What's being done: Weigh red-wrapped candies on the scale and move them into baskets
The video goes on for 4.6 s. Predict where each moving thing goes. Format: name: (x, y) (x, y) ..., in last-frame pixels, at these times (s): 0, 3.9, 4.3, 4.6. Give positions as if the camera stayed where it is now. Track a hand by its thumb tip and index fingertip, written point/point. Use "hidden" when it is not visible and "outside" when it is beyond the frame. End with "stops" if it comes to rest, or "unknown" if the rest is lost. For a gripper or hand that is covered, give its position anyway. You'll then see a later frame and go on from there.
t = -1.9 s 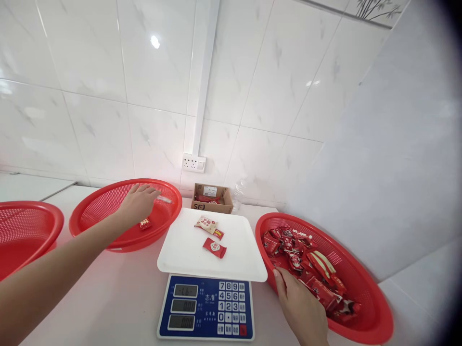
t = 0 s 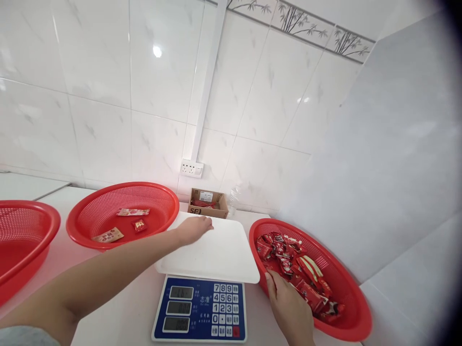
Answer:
right hand: (271, 276)/(268, 274) (278, 286)/(263, 277) (275, 276)/(274, 259) (277, 292)/(270, 272)

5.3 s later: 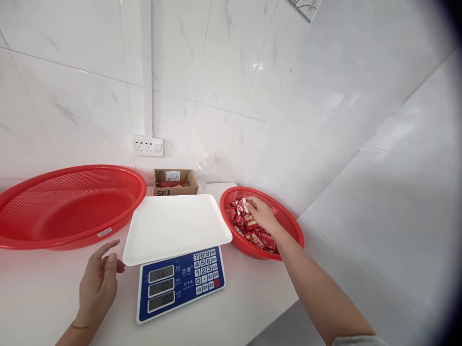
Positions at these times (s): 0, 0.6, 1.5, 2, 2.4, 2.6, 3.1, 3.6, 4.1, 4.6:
red and white patterned candy: (244, 205) (162, 222) (163, 224) (178, 216) stops
orange-red candy with yellow lettering: hidden (204, 209) (197, 221) (192, 228) stops
cream candy packet with red border: hidden hidden hidden hidden hidden hidden hidden hidden (236, 212) (174, 233)
left hand: (116, 253)/(118, 240) (115, 254)/(120, 243) (114, 254)/(118, 243) (112, 252)/(116, 240) (113, 251)/(117, 242) (114, 250)/(115, 241) (113, 250)/(114, 242) (112, 251)/(112, 241) (110, 252)/(111, 241) (188, 238)/(177, 212)
right hand: (246, 203)/(241, 203) (184, 228)/(179, 212) (171, 224)/(162, 221) (237, 226)/(236, 222) unknown

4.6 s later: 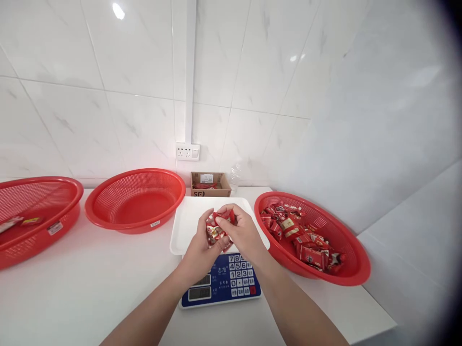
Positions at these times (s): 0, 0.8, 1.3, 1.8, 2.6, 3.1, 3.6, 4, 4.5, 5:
orange-red candy with yellow lettering: (228, 229) (228, 229) (228, 229) (228, 229) (231, 220) stops
cream candy packet with red border: (214, 231) (187, 224) (198, 230) (212, 229) stops
red candy with white print: (224, 241) (199, 240) (229, 231) stops
left hand: (226, 236)/(215, 211) (199, 224)/(183, 206) (200, 231)/(197, 212) (207, 243)/(216, 240) (205, 242)/(212, 237) (204, 241)/(210, 237) (202, 240)/(208, 235) (202, 237)/(203, 231) stops
right hand: (218, 216)/(219, 212) (215, 239)/(213, 220) (231, 237)/(229, 223) (216, 247)/(209, 235) (228, 230)/(223, 227) (242, 218)/(234, 212) (238, 213)/(228, 211) (280, 243)/(273, 239) (275, 239)/(276, 240) (281, 219)/(278, 218)

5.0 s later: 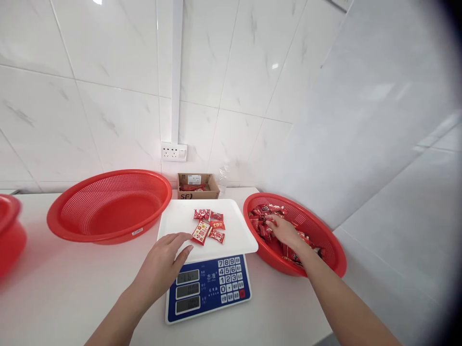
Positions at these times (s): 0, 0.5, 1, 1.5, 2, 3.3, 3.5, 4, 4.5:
cream candy packet with red border: (201, 232) (201, 232) (201, 232) (201, 232) (201, 232) (201, 232) (205, 233) (153, 228) (92, 223)
small dark red candy: (270, 222) (212, 255) (203, 251) (199, 256) (210, 264) (279, 233) (281, 236) stops
orange-red candy with yellow lettering: hidden (228, 247) (217, 252) (208, 278) (209, 288) (270, 237) stops
left hand: (189, 245)/(192, 239) (208, 263)/(208, 254) (197, 249)/(197, 270) (201, 259)/(204, 276) (208, 265)/(197, 287) (199, 238)/(200, 225) (204, 238)/(210, 229) (160, 206)/(162, 200) (200, 214)/(204, 210)
right hand: (267, 220)/(264, 219) (221, 239)/(226, 237) (219, 235)/(213, 247) (202, 255)/(201, 271) (198, 274)/(209, 285) (275, 237)/(277, 248) stops

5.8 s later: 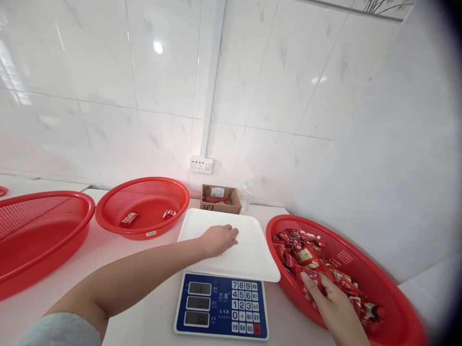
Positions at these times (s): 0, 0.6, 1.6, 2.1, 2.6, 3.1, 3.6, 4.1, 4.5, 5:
small dark red candy: (312, 275) (308, 274) (220, 234) stops
orange-red candy with yellow lettering: (300, 274) (298, 274) (228, 248) stops
large dark red candy packet: hidden hidden hidden hidden hidden hidden (326, 252) (242, 247) stops
orange-red candy with yellow lettering: hidden hidden hidden hidden hidden hidden (322, 243) (249, 237) (216, 243) (213, 250)
orange-red candy with yellow lettering: hidden hidden hidden hidden hidden hidden hidden (261, 229) (231, 231) (227, 230)
left hand: (236, 241)/(232, 239) (165, 219)/(166, 212) (169, 248)/(173, 243) (172, 251)/(173, 247) (173, 251)/(174, 248) (173, 251)/(174, 247) (173, 251)/(175, 249) stops
right hand: (300, 271)/(301, 281) (297, 270)/(299, 275) (268, 250)/(263, 233) unknown

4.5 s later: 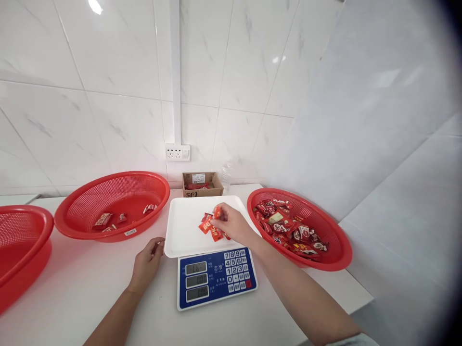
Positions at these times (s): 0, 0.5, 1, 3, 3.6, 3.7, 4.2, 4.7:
orange-red candy with yellow lettering: hidden hidden hidden hidden hidden hidden (280, 227) (224, 212)
right hand: (212, 221)/(214, 217) (213, 211)/(216, 210) (200, 232)/(200, 211) unknown

